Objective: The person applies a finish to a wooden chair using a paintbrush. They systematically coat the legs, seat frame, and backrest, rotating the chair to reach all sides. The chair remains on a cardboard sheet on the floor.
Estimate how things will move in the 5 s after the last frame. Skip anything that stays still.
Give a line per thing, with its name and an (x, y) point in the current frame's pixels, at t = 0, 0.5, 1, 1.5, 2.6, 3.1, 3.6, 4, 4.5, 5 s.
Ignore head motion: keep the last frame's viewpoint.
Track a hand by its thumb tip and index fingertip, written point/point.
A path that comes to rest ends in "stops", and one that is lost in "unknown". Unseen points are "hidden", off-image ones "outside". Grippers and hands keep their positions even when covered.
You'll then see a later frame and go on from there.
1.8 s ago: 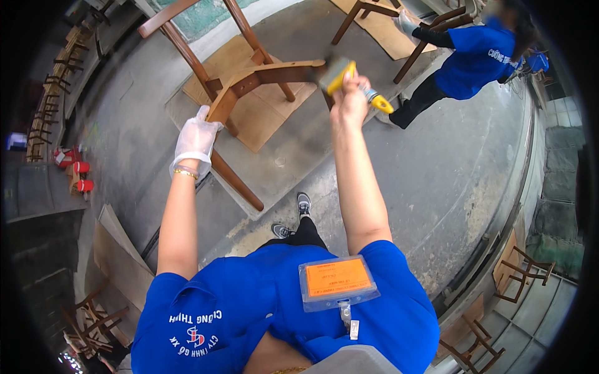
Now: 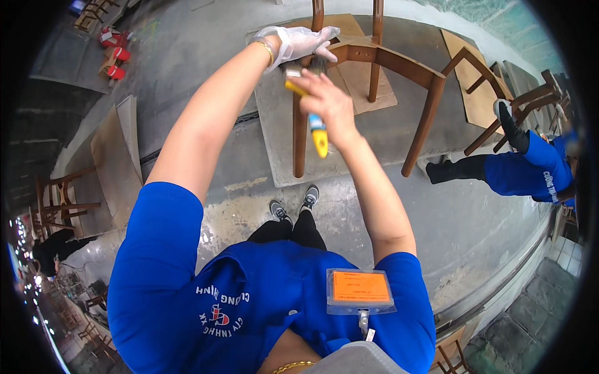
yellow-handled paintbrush: (310, 98) (324, 101) (337, 140) (338, 143) (372, 64) (368, 77) (398, 66) (441, 146) (455, 118) (471, 113)
brown wooden chair frame: (348, 50) (355, 50) (362, 54) (371, 54) (384, 49) (386, 49) (394, 51) (397, 52) stops
left hand: (330, 34)/(335, 36) (346, 42)/(350, 47) (353, 50)/(356, 52) (358, 49)/(360, 51) (346, 37)/(342, 40) (348, 36)/(343, 35) (363, 41)/(357, 42) (365, 54)/(363, 53) (362, 55)/(368, 54) (355, 70)/(366, 66)
right hand: (308, 114)/(310, 112) (316, 121)/(314, 117) (345, 132)/(346, 133) (345, 136)/(351, 139) (361, 73)/(367, 80) (364, 74)/(372, 82) (388, 67)/(392, 73) (438, 142)/(438, 146) (450, 120)/(451, 126) (473, 118)/(476, 125)

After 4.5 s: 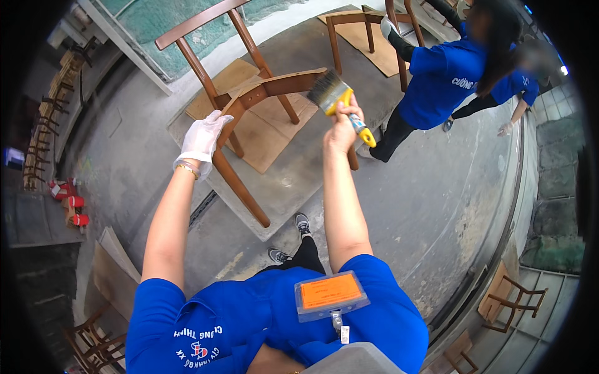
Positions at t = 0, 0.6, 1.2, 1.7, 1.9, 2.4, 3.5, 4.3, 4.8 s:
yellow-handled paintbrush: (343, 105) (357, 86) (403, 210) (404, 195) (407, 197) (393, 179) (338, 73) (372, 117) (357, 92)
brown wooden chair frame: (249, 93) (253, 93) (272, 118) (264, 110) (258, 110) (251, 106) (253, 96) stops
left hand: (221, 124)/(228, 117) (225, 141)/(232, 129) (276, 149)/(277, 151) (292, 116)/(293, 119) (289, 101)/(290, 102) (247, 145)/(243, 150) (241, 121)/(239, 123) stops
right hand: (339, 111)/(344, 116) (362, 88)/(369, 92) (408, 205)/(409, 201) (404, 193)/(409, 189) (407, 195)/(411, 192) (393, 175)/(396, 172) (342, 79)/(349, 81) (370, 110)/(373, 110) (357, 89)/(361, 87)

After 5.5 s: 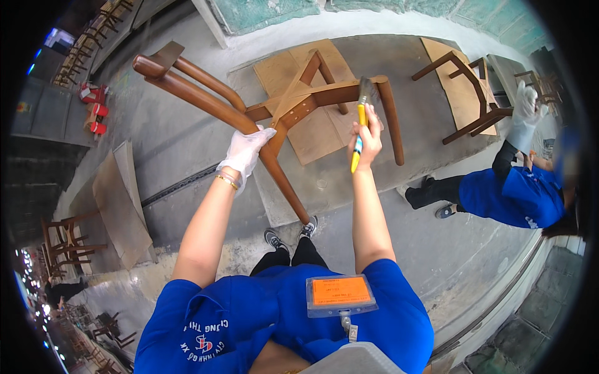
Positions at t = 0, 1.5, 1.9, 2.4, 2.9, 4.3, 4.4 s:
yellow-handled paintbrush: (361, 120) (305, 163) (310, 200) (375, 255) hidden (185, 249) (175, 256)
brown wooden chair frame: (290, 105) (294, 116) (291, 119) (337, 146) (336, 97) (273, 113) (273, 113)
left hand: (272, 132)/(267, 134) (273, 130)/(276, 126) (284, 139)/(282, 136) (334, 189)/(326, 186) (326, 128)/(323, 124) (221, 344)/(225, 342) (213, 339)/(218, 338)
right hand: (354, 126)/(356, 133) (304, 169)/(313, 173) (311, 199)/(317, 202) (377, 253)/(383, 253) (392, 255)/(394, 254) (183, 254)/(186, 249) (172, 259)/(174, 255)

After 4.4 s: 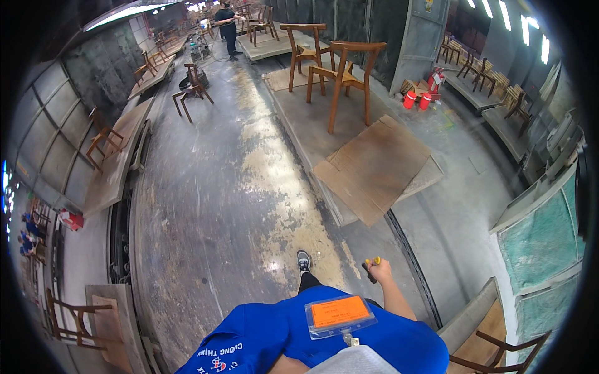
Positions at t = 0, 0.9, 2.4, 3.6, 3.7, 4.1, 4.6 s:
yellow-handled paintbrush: (372, 267) (321, 166) (234, 194) (292, 145) (321, 122) (381, 56) (381, 55)
brown wooden chair frame: (346, 79) (346, 79) (349, 86) (346, 94) (344, 89) stops
left hand: (257, 303)/(254, 303) (215, 210)/(215, 214) (322, 86)/(322, 87) (334, 110)/(333, 119) (322, 102)/(324, 109) (295, 80)/(296, 88) (280, 102)/(280, 105)
right hand: (369, 264)/(371, 265) (315, 167)/(319, 171) (240, 191)/(235, 193) (292, 143)/(296, 145) (320, 121)/(322, 124) (378, 57)/(376, 54) (379, 57)/(376, 54)

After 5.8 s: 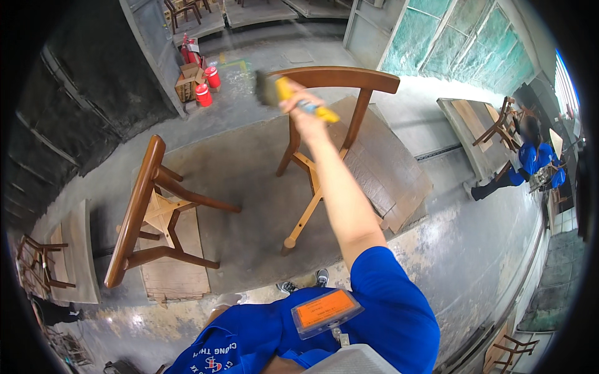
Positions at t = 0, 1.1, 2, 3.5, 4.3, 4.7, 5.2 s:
yellow-handled paintbrush: (290, 95) (350, 155) (301, 160) (411, 254) (412, 209) (415, 196) (402, 210)
brown wooden chair frame: (321, 176) (321, 176) (321, 176) (327, 182) (326, 163) stops
left hand: (239, 299)/(240, 292) (276, 295)/(274, 296) (265, 311)/(264, 312) (297, 241)/(287, 226) (293, 193)/(292, 183) (294, 192)/(293, 182) (289, 190)/(286, 180)
right hand: (289, 104)/(295, 107) (352, 161)/(350, 160) (308, 166)/(302, 163) (411, 259)/(414, 267) (416, 216)/(419, 223) (415, 194)/(419, 200) (407, 199)/(411, 204)

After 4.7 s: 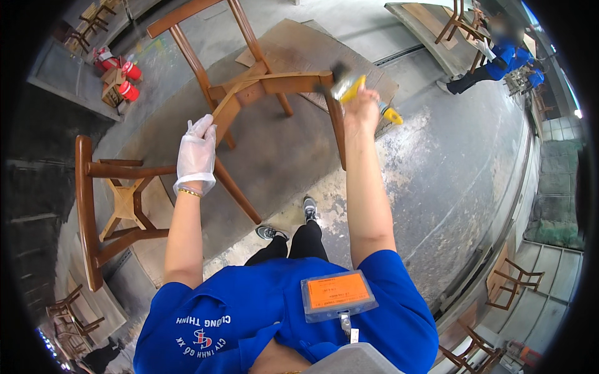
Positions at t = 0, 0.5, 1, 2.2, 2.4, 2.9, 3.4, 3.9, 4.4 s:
yellow-handled paintbrush: (358, 93) (350, 111) (351, 129) (329, 77) (353, 153) (349, 120) (360, 63) (376, 109) (314, 79)
brown wooden chair frame: (243, 88) (246, 87) (241, 82) (244, 74) stops
left hand: (212, 128)/(211, 119) (210, 128)/(206, 120) (198, 115)/(195, 108) (204, 101)/(200, 96) (205, 99)/(201, 93) (204, 97)/(201, 91) (207, 99)/(205, 93) (215, 99)/(213, 93) (218, 100)/(218, 93)
right hand: (359, 91)/(365, 96) (353, 99)/(358, 103) (353, 117)/(359, 119) (336, 92)/(334, 90) (353, 164)/(348, 163) (352, 132)/(351, 133) (360, 57)/(361, 54) (369, 106)/(373, 112) (309, 92)/(307, 92)

